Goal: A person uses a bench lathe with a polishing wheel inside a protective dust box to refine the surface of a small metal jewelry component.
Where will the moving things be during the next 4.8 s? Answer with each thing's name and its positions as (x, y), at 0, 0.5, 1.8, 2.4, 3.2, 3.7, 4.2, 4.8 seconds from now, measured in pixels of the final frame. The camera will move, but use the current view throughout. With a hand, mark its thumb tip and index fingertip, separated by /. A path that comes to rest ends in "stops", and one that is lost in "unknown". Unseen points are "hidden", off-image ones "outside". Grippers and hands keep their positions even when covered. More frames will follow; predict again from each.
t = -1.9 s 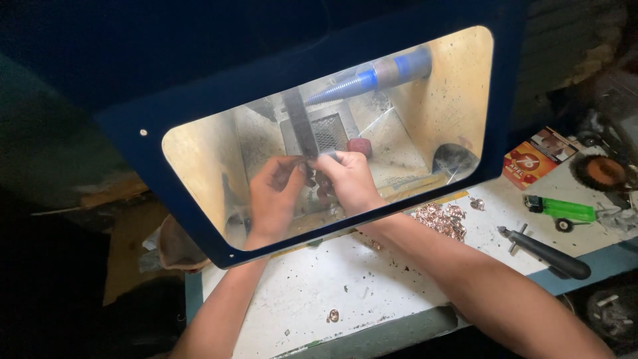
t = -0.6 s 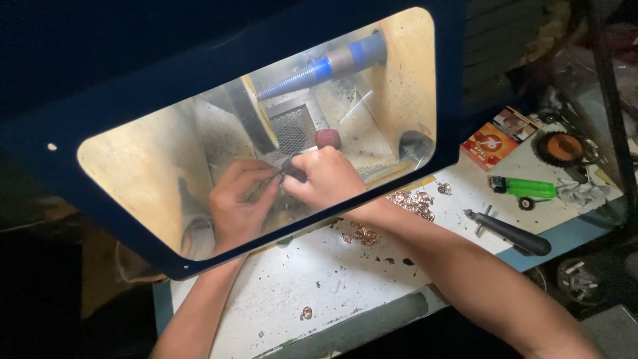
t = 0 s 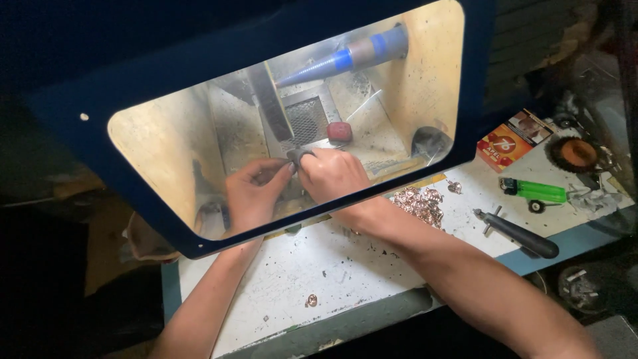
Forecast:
small copper jewelry piece: (294, 165) (289, 163) (284, 154) (287, 153) (286, 149) (287, 146) (278, 144) (288, 144)
left hand: (291, 166)/(285, 159) (289, 167)/(281, 157) (287, 164)/(278, 148) (286, 158)/(278, 144) (280, 149)/(276, 139) (283, 142)/(281, 140) (278, 146)/(275, 142) (285, 148)/(279, 142)
right hand: (302, 161)/(315, 179) (301, 165)/(309, 178) (283, 163)/(295, 135) (285, 156)/(294, 128) (285, 145)/(301, 120) (292, 143)/(304, 123) (282, 147)/(297, 123) (288, 148)/(303, 124)

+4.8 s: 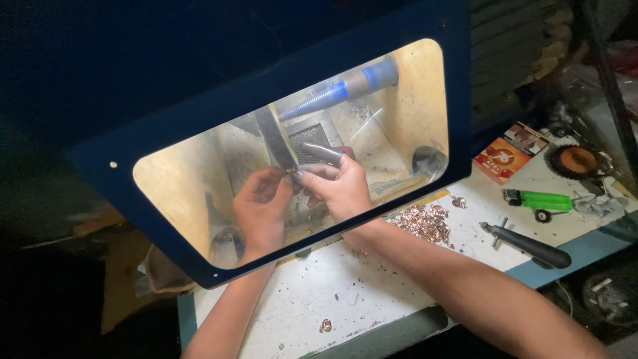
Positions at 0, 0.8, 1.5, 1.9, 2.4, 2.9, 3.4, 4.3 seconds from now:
small copper jewelry piece: (326, 325) (326, 325) (326, 325) (326, 325) (316, 278) (307, 233) (298, 190) (294, 193)
left hand: (290, 175)/(284, 170) (348, 237)/(346, 229) (299, 204)/(310, 200) (267, 193)/(283, 189) (270, 195)/(288, 193) (265, 193)/(282, 188) (290, 194)/(288, 179) (288, 191)/(285, 180)
right hand: (293, 175)/(306, 152) (332, 155)/(334, 132) (318, 169)/(316, 148) (308, 286)/(303, 279) (331, 323)/(318, 321) (322, 264)/(318, 262) (303, 199)/(299, 173) (302, 192)/(296, 173)

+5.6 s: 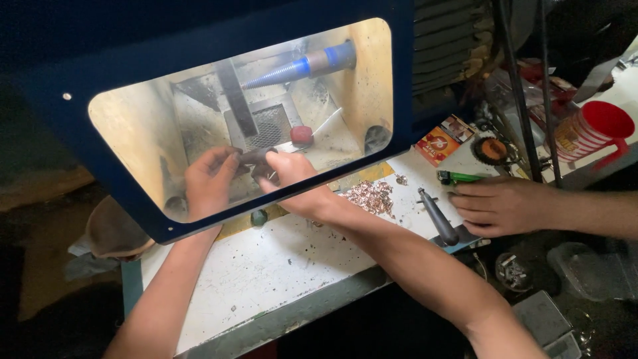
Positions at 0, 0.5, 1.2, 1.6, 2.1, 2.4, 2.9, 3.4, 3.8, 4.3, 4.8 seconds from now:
small copper jewelry piece: hidden hidden (468, 206) (468, 206) (468, 206) (468, 206) (468, 206) (468, 206) (466, 206) (464, 206) (447, 213)
right hand: (249, 175)/(262, 177) (255, 175)/(267, 179) (255, 178)/(263, 179) (256, 179)/(263, 180) (255, 184)/(257, 184) (256, 192)/(257, 186) (305, 263)/(289, 253) (485, 229)/(508, 229) (472, 219)/(501, 233) (485, 216)/(496, 222) (472, 211)/(487, 218)

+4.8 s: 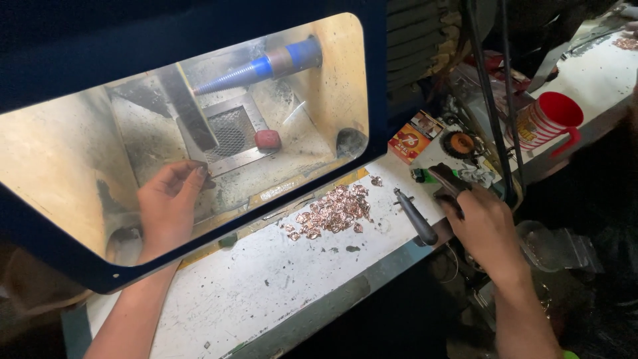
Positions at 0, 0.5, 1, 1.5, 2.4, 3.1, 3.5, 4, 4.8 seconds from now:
small copper jewelry piece: (425, 213) (406, 226) (332, 276) (302, 291) (297, 300) stops
left hand: (202, 169)/(204, 167) (206, 169)/(208, 166) (211, 171)/(215, 170) (212, 172)/(215, 170) (215, 174)/(216, 170) stops
right hand: (446, 206)/(461, 212) (417, 222)/(422, 205) (340, 270)/(340, 234) (309, 275)/(305, 248) (305, 292)/(303, 259) (302, 298)/(301, 261) stops

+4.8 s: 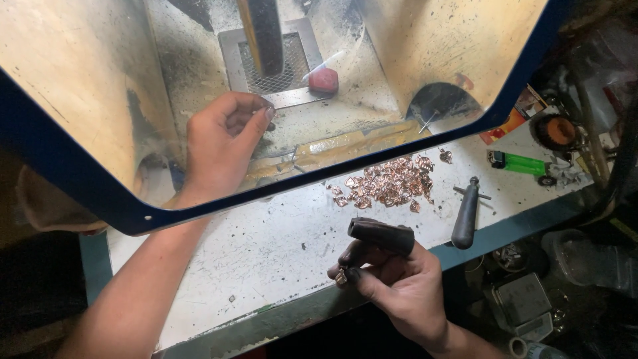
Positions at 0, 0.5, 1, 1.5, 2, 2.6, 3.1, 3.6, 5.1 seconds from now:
small copper jewelry piece: (270, 117) (272, 117) (278, 117) (279, 117) (288, 125) stops
small copper jewelry piece: (341, 277) (340, 274) (350, 265) (343, 261) (336, 262) (324, 263) stops
left hand: (268, 112)/(268, 109) (271, 114)/(269, 108) (274, 122)/(274, 111) (274, 122)/(274, 111) (280, 131)/(283, 119) (281, 132)/(285, 121) (282, 131)/(282, 119) (283, 132)/(281, 116) (284, 129)/(286, 121)
right hand: (349, 275)/(355, 232) (349, 275)/(355, 230) (355, 271)/(370, 244) (345, 269)/(355, 250) (342, 266)/(348, 257) (340, 275)/(338, 259) (404, 256)/(422, 236) (430, 216)/(459, 185) (346, 251)/(353, 234)

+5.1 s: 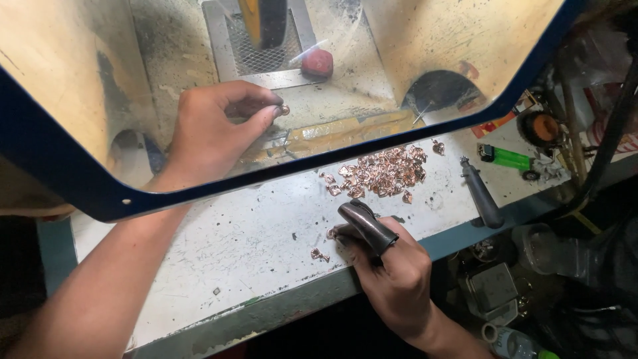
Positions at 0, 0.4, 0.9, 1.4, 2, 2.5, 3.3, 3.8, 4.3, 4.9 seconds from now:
small copper jewelry piece: (319, 255) (319, 255) (319, 255) (319, 255) (319, 255) (319, 271) (313, 260) (334, 251) (354, 241) (357, 238)
right hand: (340, 242)/(349, 224) (347, 237)/(357, 219) (344, 245)/(360, 218) (342, 244)/(356, 221) (342, 248)/(355, 232) (318, 261)/(330, 247) (321, 263)/(320, 257) (358, 276)/(358, 265) (360, 254)/(383, 204) (363, 250)/(372, 223)

